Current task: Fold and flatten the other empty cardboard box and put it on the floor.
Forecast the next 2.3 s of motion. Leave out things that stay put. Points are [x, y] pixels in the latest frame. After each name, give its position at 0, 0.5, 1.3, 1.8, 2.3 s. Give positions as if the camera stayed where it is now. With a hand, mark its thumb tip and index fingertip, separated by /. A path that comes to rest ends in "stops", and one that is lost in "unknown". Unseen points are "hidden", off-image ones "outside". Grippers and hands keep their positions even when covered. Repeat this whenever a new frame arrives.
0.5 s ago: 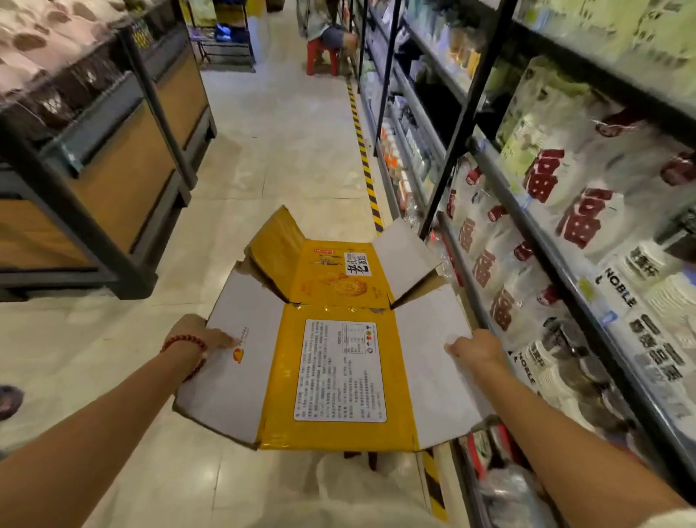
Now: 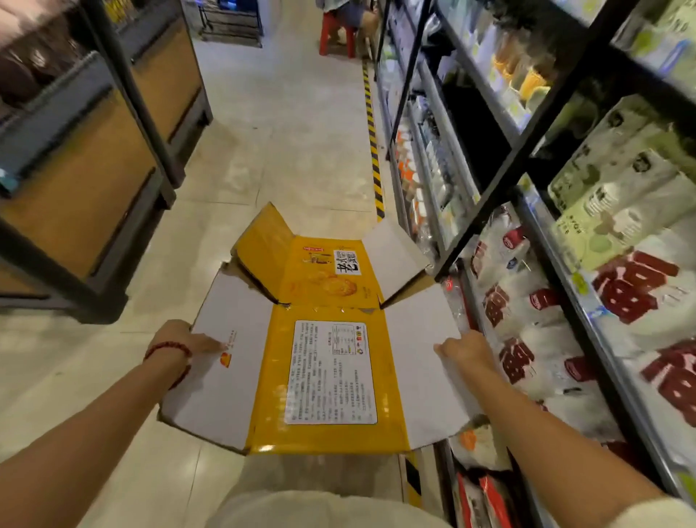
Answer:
flattened yellow and white cardboard box: [328, 322] [311, 203] [340, 153] [332, 214] [330, 219]
left hand: [226, 346]/[200, 348] [236, 207]/[216, 204] [298, 164]/[289, 168] [295, 228]/[285, 230] [290, 248]/[282, 249]

